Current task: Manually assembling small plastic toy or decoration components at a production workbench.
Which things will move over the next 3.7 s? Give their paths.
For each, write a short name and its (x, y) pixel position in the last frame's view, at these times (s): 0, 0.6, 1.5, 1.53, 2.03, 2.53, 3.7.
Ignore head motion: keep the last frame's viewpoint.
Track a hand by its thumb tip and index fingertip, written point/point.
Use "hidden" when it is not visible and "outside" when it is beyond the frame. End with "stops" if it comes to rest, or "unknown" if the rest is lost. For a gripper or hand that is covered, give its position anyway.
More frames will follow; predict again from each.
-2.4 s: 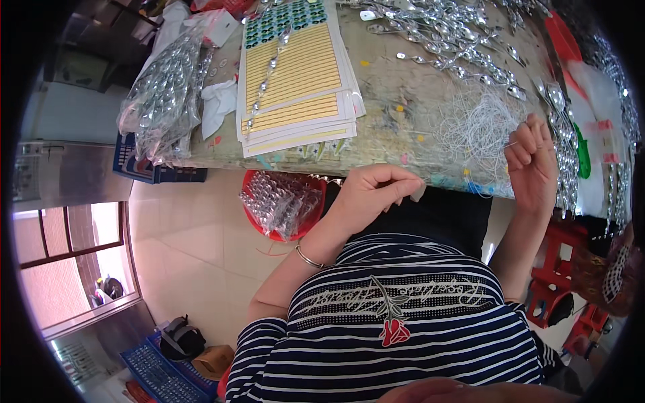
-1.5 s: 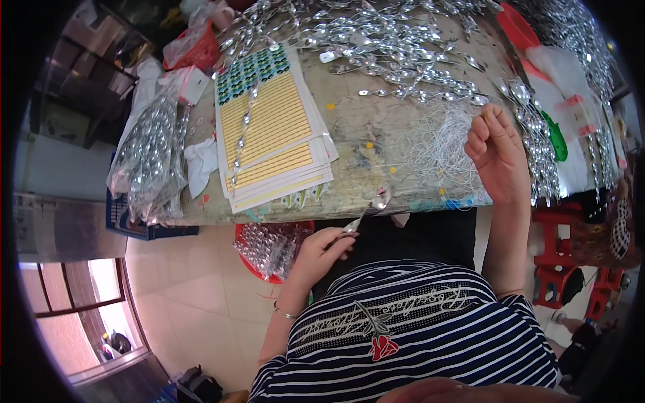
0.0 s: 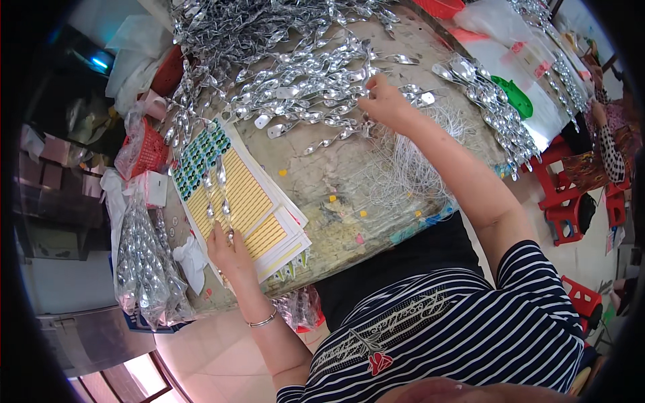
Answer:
twisted silver spiral rod: (224, 196) (230, 233) stops
twisted silver spiral rod: (367, 86) (308, 249) (348, 247) (348, 247) (352, 250) (337, 259) (343, 255)
thin white string: hidden hidden (407, 128) (408, 128) (431, 113) (413, 141) (395, 251)
left hand: (234, 234)/(217, 220) (280, 209)/(272, 188) (355, 262)/(355, 249) (355, 263)/(354, 250) (356, 267)/(360, 258) (347, 269)/(343, 248) (347, 272)/(351, 258)
right hand: (361, 103)/(369, 87) (352, 266)/(342, 246) (409, 124)/(412, 119) (411, 123)/(413, 119) (437, 107)/(434, 103) (434, 132)/(422, 134) (398, 245)/(394, 245)

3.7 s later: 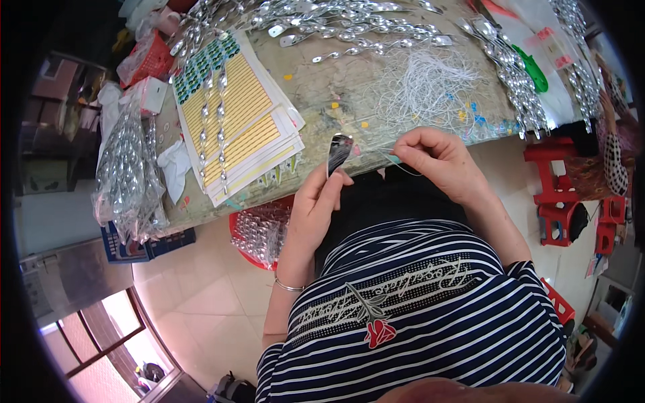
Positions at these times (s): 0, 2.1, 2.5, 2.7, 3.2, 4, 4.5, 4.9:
twisted silver spiral rod: (337, 159) (346, 147) (345, 148) (347, 149) (357, 156) (311, 235) (309, 249) (308, 235)
thin white string: (395, 159) (376, 141) (378, 140) (377, 139) (367, 140) (393, 169) (391, 175) (384, 186)
left hand: (339, 178)/(344, 166) (356, 171)/(344, 140) (357, 174)/(344, 143) (357, 175)/(345, 144) (361, 176)/(355, 143) (378, 187)/(379, 156) (374, 199)/(375, 167) (373, 206)/(377, 180)
right hand: (399, 152)/(394, 153) (389, 142)/(388, 145) (388, 140)/(388, 143) (388, 140)/(387, 143) (376, 144)/(375, 145) (388, 144)/(383, 145) (389, 152)/(382, 150) (380, 165)/(377, 169)

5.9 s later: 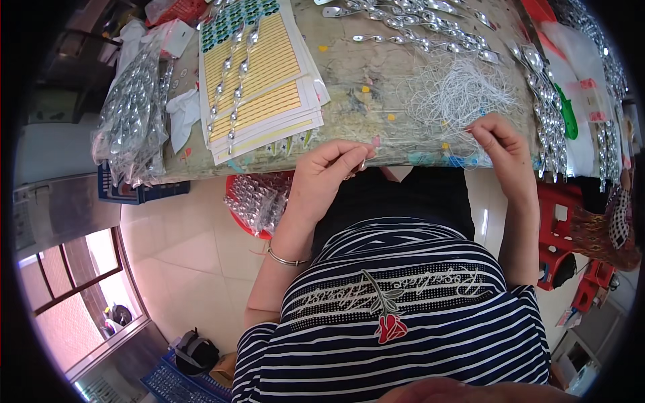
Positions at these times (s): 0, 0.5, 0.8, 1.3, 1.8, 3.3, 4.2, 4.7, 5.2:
twisted silver spiral rod: (353, 171) (315, 176) (314, 172) (316, 174) (316, 175) (359, 162) (356, 165) (355, 167) (345, 167)
thin white string: (423, 139) (410, 139) (413, 136) (412, 141) (411, 139) (397, 142) (396, 151) (394, 150) (405, 147)
left hand: (361, 152)/(370, 149) (398, 149)/(406, 145) (396, 156)/(404, 153) (395, 164)/(404, 162) (395, 165)/(404, 165) (390, 155)/(397, 140) (387, 157)/(393, 155) (387, 160)/(393, 158) (377, 159)/(378, 152)
right hand: (475, 134)/(469, 134) (421, 135)/(419, 131) (426, 125)/(422, 122) (428, 111)/(418, 108) (426, 109)/(413, 108) (406, 133)/(401, 133) (411, 144)/(395, 144) (404, 146)/(401, 146) (428, 133)/(425, 143)

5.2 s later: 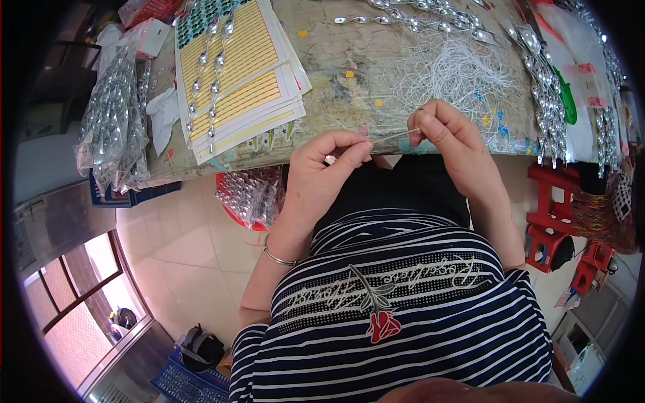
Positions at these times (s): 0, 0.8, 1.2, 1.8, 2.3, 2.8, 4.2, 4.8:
twisted silver spiral rod: (331, 160) (336, 156) (340, 158) (334, 157) (340, 162) (337, 156) (350, 172) (336, 158)
thin white string: (395, 136) (374, 135) (377, 139) (373, 133) (372, 135) (371, 137) (372, 133) (376, 133)
right hand: (420, 121)/(416, 131) (382, 151)/(384, 145) (381, 131)/(380, 134) (391, 132)/(386, 129) (385, 141)/(383, 133) (379, 140)/(382, 136) (382, 134)/(377, 134) (391, 114)/(385, 119)

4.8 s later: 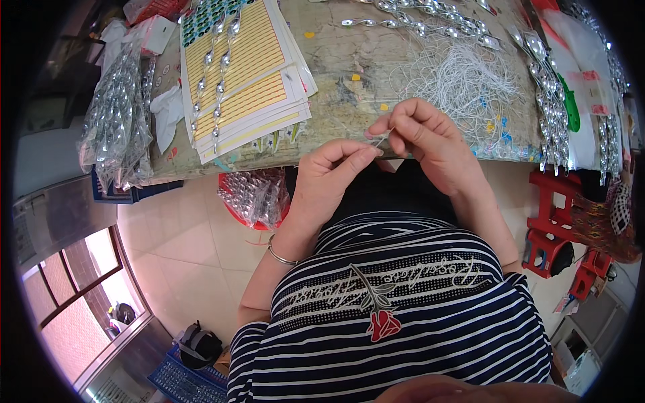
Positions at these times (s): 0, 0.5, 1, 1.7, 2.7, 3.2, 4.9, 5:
twisted silver spiral rod: (341, 162) (299, 170) (355, 172) (234, 61) (234, 54) (232, 80) stops
twisted silver spiral rod: hidden hidden hidden hidden outside (329, 82) (335, 111) (334, 108)
thin white string: (381, 138) (385, 150) (409, 125) hidden hidden hidden hidden hidden
left hand: (368, 154)/(374, 151) (377, 160)/(381, 161) (365, 184)/(371, 163) (238, 98)/(236, 85) (250, 89)/(236, 67) (340, 58)/(331, 22) (366, 120)/(364, 106) (363, 115)/(361, 107)
right hand: (396, 120)/(390, 124) (403, 121)/(404, 130) (457, 49)/(448, 51) (420, 5)/outside outside (332, 126)/(328, 120) (382, 120)/(382, 121) (380, 122)/(380, 121)

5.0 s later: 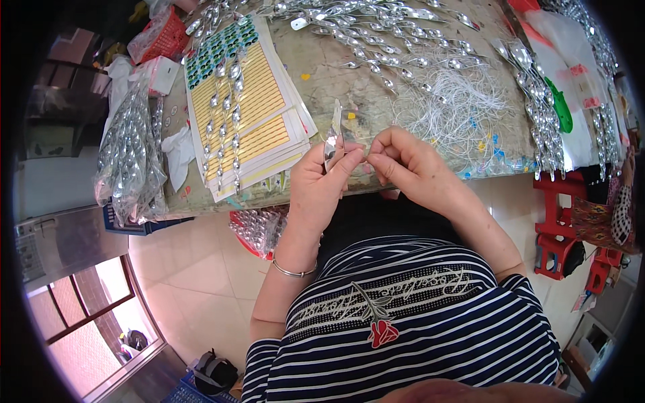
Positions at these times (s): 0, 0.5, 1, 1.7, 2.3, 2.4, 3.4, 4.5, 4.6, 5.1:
twisted silver spiral rod: (332, 149) (314, 130) (344, 143) (343, 144) (343, 146) (343, 146) (343, 147) (361, 180) (364, 184) (353, 186)
thin white string: (366, 156) (373, 145) (371, 140) (365, 150) (363, 145) (363, 145) (363, 147) (373, 156) (364, 162) (355, 172)
left hand: (358, 154)/(357, 145) (322, 140)/(327, 126) (347, 160)/(342, 133) (348, 165)/(342, 134) (349, 168)/(343, 133) (347, 167)/(340, 134) (350, 171)/(344, 140) (362, 197)/(369, 164) (364, 197)/(370, 166) (345, 186)/(351, 178)
right hand: (374, 159)/(375, 157) (399, 142)/(395, 138) (383, 146)/(382, 146) (377, 155)/(382, 159) (376, 157)/(379, 160) (376, 157)/(379, 160) (375, 156)/(378, 159) (378, 148)/(372, 149) (374, 159)/(367, 158) (365, 180)/(365, 177)

